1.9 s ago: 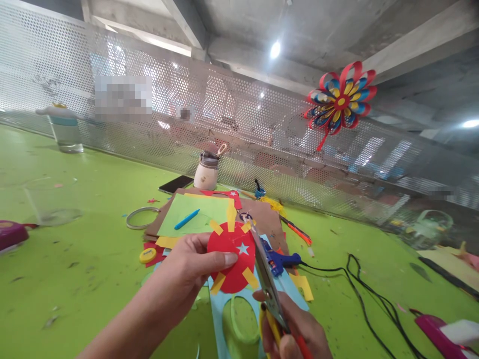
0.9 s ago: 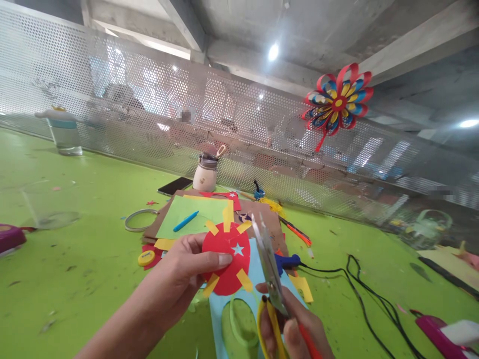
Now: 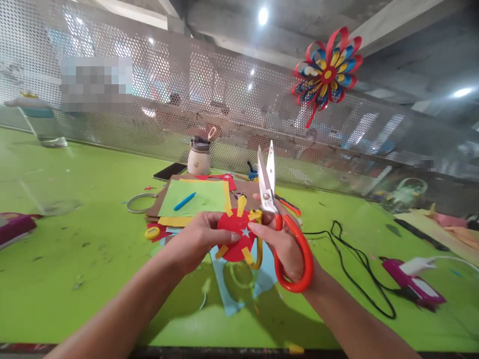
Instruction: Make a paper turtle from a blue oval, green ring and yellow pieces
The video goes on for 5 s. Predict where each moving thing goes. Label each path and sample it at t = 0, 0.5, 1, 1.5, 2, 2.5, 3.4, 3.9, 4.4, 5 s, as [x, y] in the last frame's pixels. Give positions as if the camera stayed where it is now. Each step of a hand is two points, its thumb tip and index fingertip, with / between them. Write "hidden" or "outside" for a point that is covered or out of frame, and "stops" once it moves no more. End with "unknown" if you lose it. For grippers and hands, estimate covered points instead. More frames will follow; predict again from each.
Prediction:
red and blue paper turtle with yellow pieces: [236, 235] [244, 227] [236, 223] [244, 237] [257, 218] [254, 237] [232, 223] [233, 234] [234, 240] [233, 240]
scissors with red and yellow handles: [274, 215] [279, 212] [297, 219] [280, 224] [287, 216] [274, 228] [291, 236] [284, 253] [273, 254] [269, 254]
left hand: [246, 239]/[245, 237] [251, 229]/[253, 226] [242, 225]/[239, 227] [247, 234]/[244, 236] [231, 226]/[231, 209] [243, 238]/[258, 242] [236, 228]/[239, 231] [236, 229]/[228, 228] [239, 234]/[232, 230] [234, 235]/[228, 231]
right hand: [252, 222]/[254, 194] [257, 217]/[262, 191] [274, 226]/[279, 206] [258, 227]/[270, 199] [267, 216]/[271, 200] [257, 230]/[254, 208] [275, 238]/[273, 219] [272, 282]/[273, 236] [257, 280]/[262, 236] [253, 284]/[258, 239]

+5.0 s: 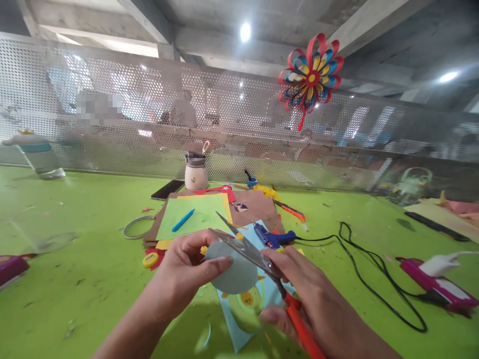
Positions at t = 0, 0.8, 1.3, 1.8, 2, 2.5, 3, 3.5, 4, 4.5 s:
red and blue paper turtle with yellow pieces: [232, 265] [231, 267] [230, 270] [229, 273] [229, 274] [227, 273] [227, 273] [228, 272] [227, 275] [227, 276]
scissors with red and yellow handles: [274, 275] [273, 275] [274, 275] [274, 279] [275, 283] [281, 284] [284, 274] [285, 272] [284, 276] [283, 277]
right hand: [258, 316]/[261, 259] [260, 312]/[261, 262] [260, 317]/[261, 266] [260, 318]/[260, 267] [266, 322]/[256, 282] [277, 311]/[259, 278] [276, 291]/[271, 252] [278, 289]/[273, 251] [279, 295]/[274, 259] [279, 297]/[274, 262]

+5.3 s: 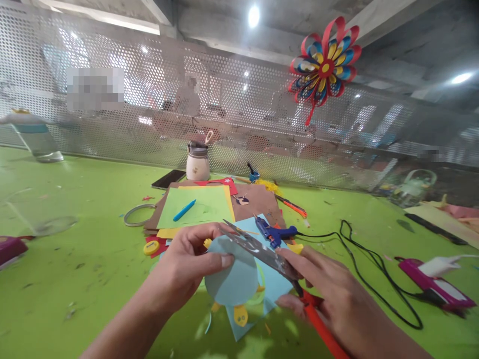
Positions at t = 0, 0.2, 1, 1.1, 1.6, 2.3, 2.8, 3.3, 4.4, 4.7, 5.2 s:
red and blue paper turtle with yellow pieces: [231, 271] [232, 271] [231, 275] [231, 275] [231, 276] [231, 280] [230, 277] [238, 277] [252, 259] [257, 248] [258, 245]
scissors with red and yellow handles: [290, 274] [291, 275] [295, 278] [295, 279] [296, 279] [297, 280] [317, 254] [289, 229] [299, 227] [308, 226] [308, 225]
left hand: [235, 261]/[233, 252] [236, 260]/[234, 250] [239, 264]/[233, 260] [239, 263]/[234, 259] [237, 267]/[235, 258] [236, 268]/[234, 262] [237, 263]/[230, 259] [247, 267]/[243, 261] [219, 244]/[228, 244] [244, 253]/[243, 245] [228, 276]/[226, 250]
right hand: [287, 294]/[280, 257] [288, 293]/[280, 257] [291, 299]/[281, 260] [291, 300]/[282, 261] [291, 301]/[282, 261] [292, 304]/[282, 262] [300, 256]/[295, 240] [272, 248]/[266, 225] [275, 244]/[275, 214] [281, 237]/[285, 212] [280, 236]/[287, 212]

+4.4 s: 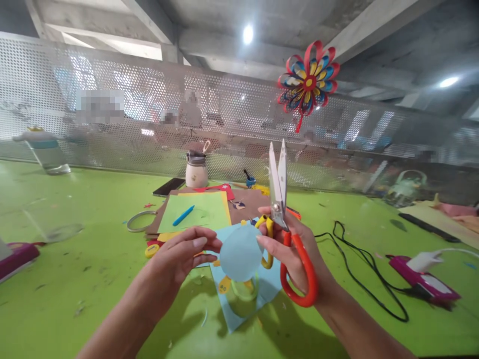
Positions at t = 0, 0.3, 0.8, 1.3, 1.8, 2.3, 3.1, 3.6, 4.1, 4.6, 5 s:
red and blue paper turtle with yellow pieces: [241, 252] [245, 244] [246, 240] [239, 252] [235, 249] [241, 242] [218, 264] [221, 276] [220, 279] [221, 281] [221, 284]
scissors with red and yellow handles: [281, 223] [289, 223] [289, 222] [282, 236] [290, 232] [290, 228] [274, 258] [279, 269] [280, 270] [280, 271] [281, 274]
left hand: [212, 240]/[220, 241] [234, 247]/[234, 242] [218, 266]/[214, 241] [245, 253]/[239, 250] [233, 248]/[235, 256] [221, 259]/[239, 252] [222, 255]/[213, 260] [223, 262]/[215, 266] [225, 269]/[217, 271] [226, 270]/[221, 268] [225, 270]/[218, 272]
right hand: [261, 239]/[262, 213] [266, 233]/[270, 211] [265, 232]/[272, 211] [259, 246]/[262, 223] [264, 245]/[268, 217] [275, 232]/[273, 216] [265, 291]/[264, 252] [272, 311]/[268, 258] [271, 316]/[269, 262] [273, 316]/[269, 262] [275, 315]/[270, 265]

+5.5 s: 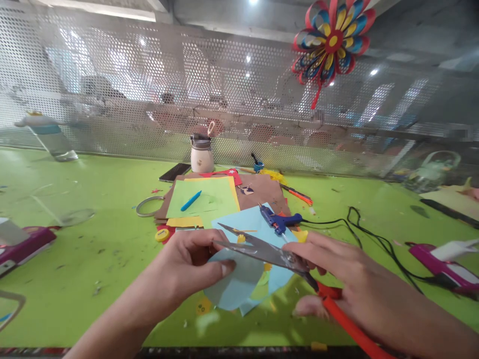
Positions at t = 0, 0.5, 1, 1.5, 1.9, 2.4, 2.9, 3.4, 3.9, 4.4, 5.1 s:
red and blue paper turtle with yellow pieces: [233, 277] [234, 279] [234, 280] [233, 282] [232, 285] [232, 288] [232, 291] [230, 288] [231, 288] [227, 280] [232, 287]
scissors with red and yellow handles: [299, 266] [300, 268] [300, 269] [302, 270] [303, 271] [303, 272] [304, 272] [304, 272] [305, 272] [319, 271] [313, 277]
left hand: [235, 265]/[229, 269] [237, 264]/[229, 268] [235, 266]/[231, 266] [236, 269]/[235, 268] [234, 273]/[230, 274] [237, 275]/[232, 274] [238, 275]/[233, 274] [237, 274]/[233, 271] [238, 273]/[233, 270] [234, 270]/[224, 271] [234, 277]/[233, 278]
right hand: [294, 311]/[285, 257] [295, 315]/[286, 257] [294, 310]/[286, 259] [296, 313]/[287, 261] [299, 317]/[290, 262] [296, 315]/[288, 260] [299, 310]/[291, 262] [301, 310]/[291, 263] [300, 312]/[291, 264] [311, 297]/[300, 252] [315, 312]/[298, 261]

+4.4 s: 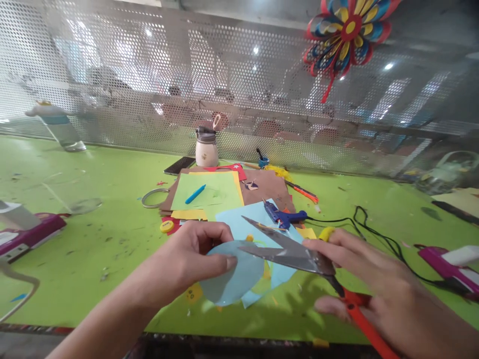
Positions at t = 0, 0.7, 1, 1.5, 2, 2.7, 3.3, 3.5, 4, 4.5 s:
red and blue paper turtle with yellow pieces: [231, 273] [236, 280] [237, 280] [237, 280] [237, 281] [235, 279] [234, 280] [232, 282] [239, 276] [241, 276]
scissors with red and yellow handles: [325, 268] [319, 275] [319, 276] [322, 281] [323, 281] [319, 283] [319, 286] [319, 288] [324, 290] [328, 291]
left hand: [238, 263]/[228, 264] [238, 271]/[237, 271] [238, 274]/[235, 272] [236, 275]/[234, 275] [237, 274]/[231, 273] [237, 270]/[230, 271] [234, 275]/[228, 274] [236, 273]/[230, 270] [247, 270]/[247, 264] [248, 268]/[245, 265]
right hand: [316, 294]/[305, 248] [320, 310]/[304, 257] [319, 317]/[303, 260] [321, 330]/[303, 267] [324, 317]/[302, 270] [319, 323]/[299, 270] [320, 324]/[297, 274] [315, 329]/[299, 290] [320, 331]/[288, 285] [322, 332]/[303, 302]

